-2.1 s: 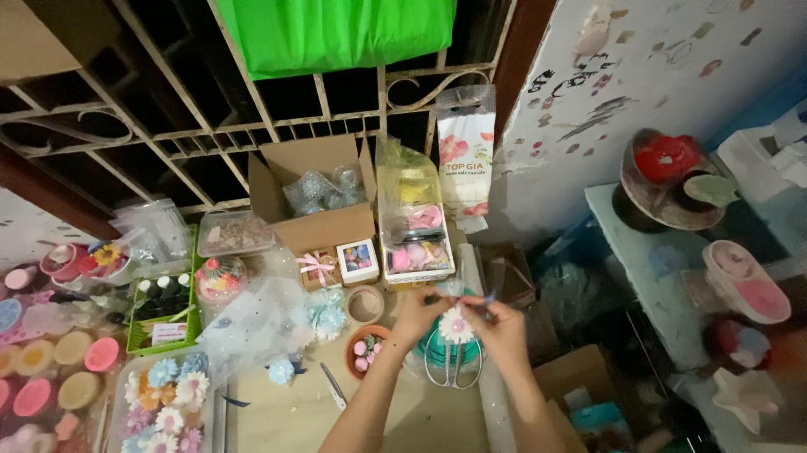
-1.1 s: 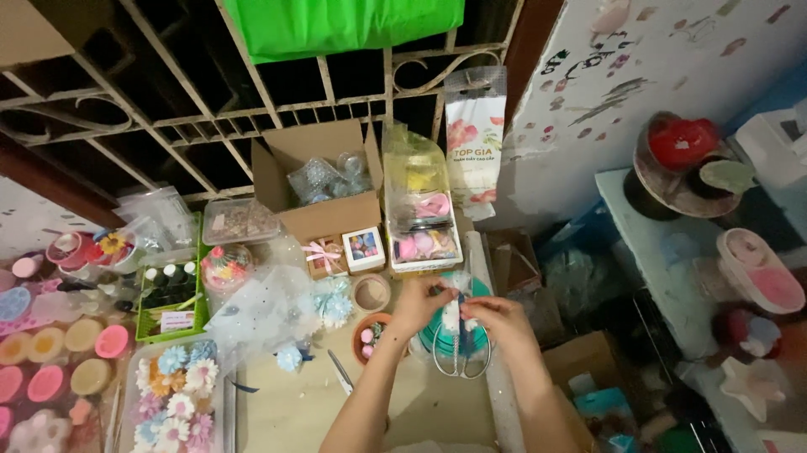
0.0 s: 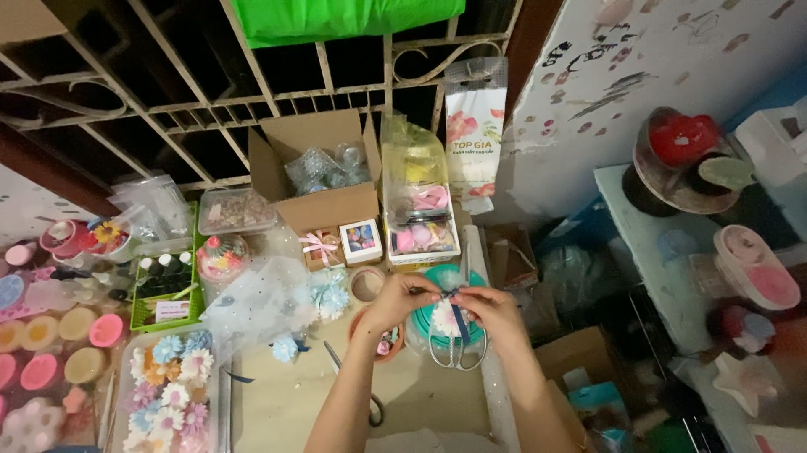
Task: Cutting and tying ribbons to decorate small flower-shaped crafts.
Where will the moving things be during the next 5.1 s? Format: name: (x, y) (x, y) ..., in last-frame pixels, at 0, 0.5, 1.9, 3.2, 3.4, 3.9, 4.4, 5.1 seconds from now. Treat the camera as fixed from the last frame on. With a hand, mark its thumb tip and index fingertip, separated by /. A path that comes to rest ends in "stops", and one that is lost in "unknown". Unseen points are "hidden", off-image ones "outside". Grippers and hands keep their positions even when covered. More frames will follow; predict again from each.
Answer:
white flower craft with navy bow: (448, 316) (447, 316) (447, 309) (449, 311) (449, 315) (450, 316) (452, 316) (431, 326)
left hand: (437, 300)/(439, 295) (444, 297)/(442, 291) (445, 283)/(445, 283) (451, 287)/(440, 272) (452, 296)/(434, 267) (452, 293)/(437, 277) (448, 287)/(442, 294) (434, 304)/(417, 283)
right hand: (460, 298)/(458, 293) (462, 293)/(460, 291) (455, 289)/(455, 282) (471, 292)/(470, 294) (466, 298)/(475, 286) (468, 304)/(470, 288) (469, 293)/(466, 294) (450, 293)/(449, 295)

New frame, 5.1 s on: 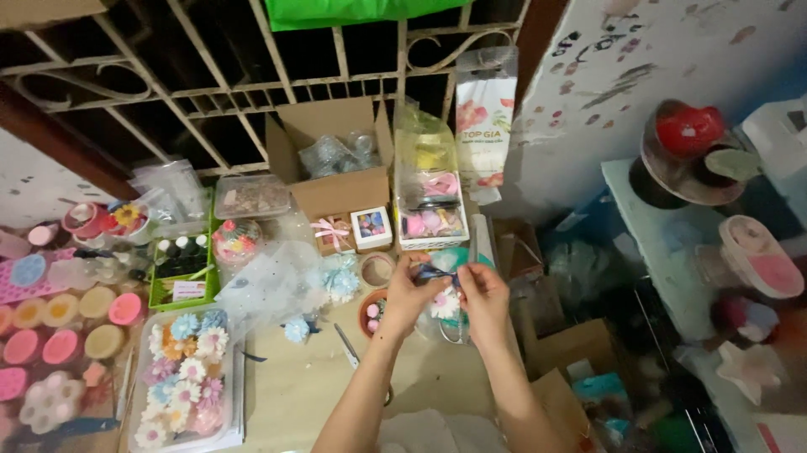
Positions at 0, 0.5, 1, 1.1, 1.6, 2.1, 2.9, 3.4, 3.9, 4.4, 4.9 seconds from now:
white flower craft with navy bow: (444, 301) (367, 299) (327, 307) (316, 301) (313, 308) (333, 314) stops
navy ribbon strip: (253, 357) (253, 357) (253, 357) (253, 357) (253, 357) (258, 343) (268, 310) (206, 344) (171, 368) (273, 286) (256, 321)
black ribbon spool: (435, 201) (435, 201) (435, 201) (435, 201) (435, 201) (435, 201) (435, 201) (434, 196) (438, 185) (334, 247) (276, 310)
left hand: (447, 280)/(431, 261) (355, 277)/(349, 267) (239, 339)/(249, 338) (221, 350)/(233, 347) (260, 320)/(257, 306) (241, 313)/(253, 315) (172, 270)/(205, 267) (156, 300)/(182, 301) (115, 337)/(136, 341) (218, 312)/(203, 302) (207, 333)/(181, 337)
right hand: (462, 271)/(461, 273) (369, 306)/(375, 297) (319, 304)/(326, 311) (309, 300)/(313, 304) (298, 315)/(295, 312) (305, 327)/(306, 325) (368, 334)/(366, 327) (429, 192)/(430, 187) (446, 167)/(445, 166) (338, 258)/(335, 235) (301, 331)/(300, 311)

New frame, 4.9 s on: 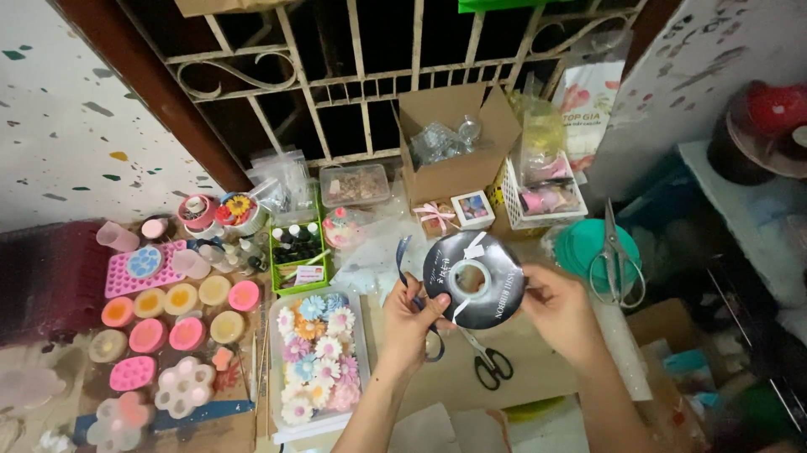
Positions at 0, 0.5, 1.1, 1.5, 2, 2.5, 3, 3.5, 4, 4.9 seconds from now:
navy ribbon strip: (415, 299) (417, 323) (413, 337) (413, 384) (406, 392) (397, 344) (401, 329) (417, 328) (391, 324) (382, 324)
black ribbon spool: (472, 279) (452, 288) (441, 303) (409, 343) (399, 338) (402, 358) (398, 360) (391, 362) stops
light blue ribbon strip: hidden (465, 340) (453, 353) (434, 387) (523, 377) (452, 348) (441, 321) (430, 293) (399, 296) (408, 279)
left hand: (445, 295)/(416, 300) (433, 307)/(417, 310) (429, 319)/(411, 325) (416, 344)/(415, 345) (391, 340)/(396, 343) (388, 318)/(404, 329) (396, 304)/(405, 298) (419, 317)/(427, 305) (404, 301)/(403, 296) (392, 257)/(387, 246)
right hand: (517, 293)/(513, 274) (491, 314)/(493, 290) (468, 368)/(466, 365) (464, 412)/(463, 410) (625, 396)/(622, 393) (451, 354)/(448, 343) (439, 363)/(441, 355) (440, 306)/(438, 298) (413, 309)/(420, 297) (422, 305)/(417, 294)

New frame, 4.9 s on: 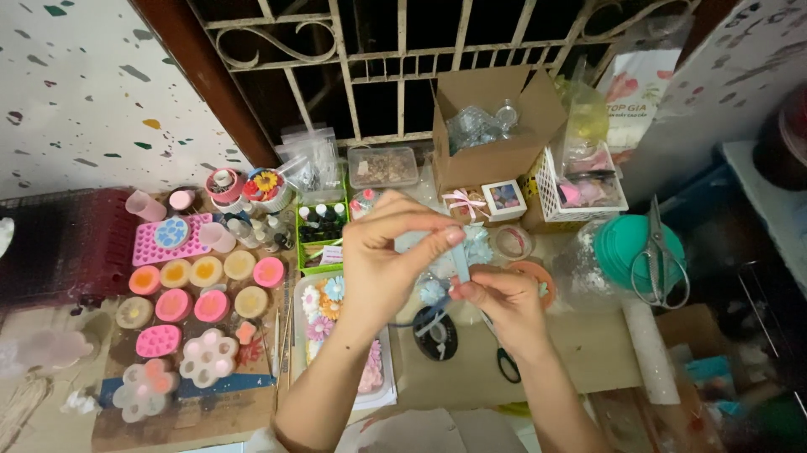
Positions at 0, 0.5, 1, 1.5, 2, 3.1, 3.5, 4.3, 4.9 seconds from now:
navy ribbon strip: (441, 306) (446, 265) (403, 213) (399, 206) (449, 272) (406, 206) (419, 233) (442, 229) (439, 229)
light blue ribbon strip: (460, 262) (426, 230) (399, 207) (397, 202) (452, 263) (407, 206) (422, 221) (444, 225) (443, 223)
left hand: (458, 237)/(454, 226) (394, 171)/(390, 164) (349, 107)/(341, 103) (346, 97)/(342, 91) (480, 226)/(476, 211) (384, 117)/(378, 114) (426, 147)/(421, 140) (468, 171)/(461, 157) (470, 162)/(462, 149)
right hand: (465, 290)/(459, 278) (458, 288)/(450, 279) (450, 299)/(442, 291) (445, 303)/(440, 295) (455, 253)/(461, 219) (432, 287)/(424, 283) (426, 292)/(423, 284) (434, 280)/(439, 272) (422, 280)/(428, 269)

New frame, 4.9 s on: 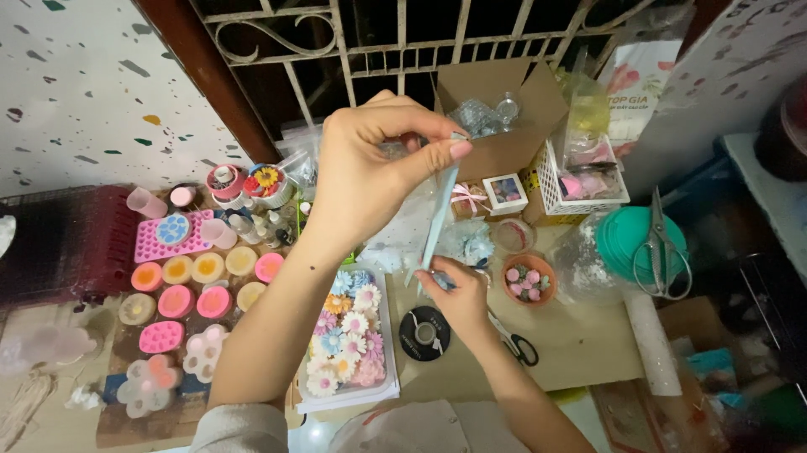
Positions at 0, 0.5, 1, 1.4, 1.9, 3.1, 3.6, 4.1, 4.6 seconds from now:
navy ribbon strip: (436, 220) (434, 215) (401, 192) (391, 216) (399, 262) (393, 259) stops
light blue ribbon strip: (440, 214) (436, 209) (401, 186) (391, 212) (397, 258) (392, 256) stops
black-handled scissors: (511, 337) (511, 337) (511, 337) (511, 337) (511, 337) (480, 372) (461, 361) stops
left hand: (463, 149)/(455, 137) (455, 137)/(448, 127) (373, 75)/(367, 73) (341, 132)/(306, 123) (442, 301)/(446, 282) (434, 286)/(434, 278) stops
right hand: (421, 273)/(427, 262) (424, 274)/(428, 270) (434, 293)/(429, 289) (447, 286)/(442, 285) (450, 290)/(449, 287) (487, 392)/(473, 424) (460, 378)/(461, 392) (458, 378)/(467, 390) (459, 378)/(471, 394)

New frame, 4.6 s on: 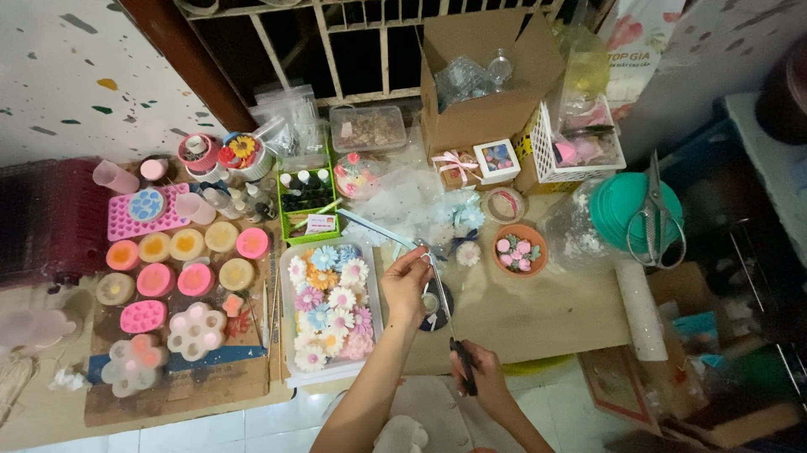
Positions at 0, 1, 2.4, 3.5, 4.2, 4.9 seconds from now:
navy ribbon strip: (378, 232) (378, 233) (405, 213) (366, 217) (375, 275) (446, 249)
light blue ribbon strip: (377, 229) (378, 231) (377, 218) (403, 200) (416, 219) (417, 214)
black-handled scissors: (455, 342) (456, 343) (527, 320) (527, 335) stops
left hand: (424, 258)/(423, 250) (427, 262)/(427, 253) (416, 223)/(410, 204) (371, 222)/(368, 217) (376, 225)/(368, 213) (441, 244)/(444, 234)
right hand: (452, 354)/(465, 369) (455, 352)/(460, 367) (519, 344)/(538, 344) (523, 383)/(524, 379) (465, 258)/(448, 252) (461, 270)/(456, 266)

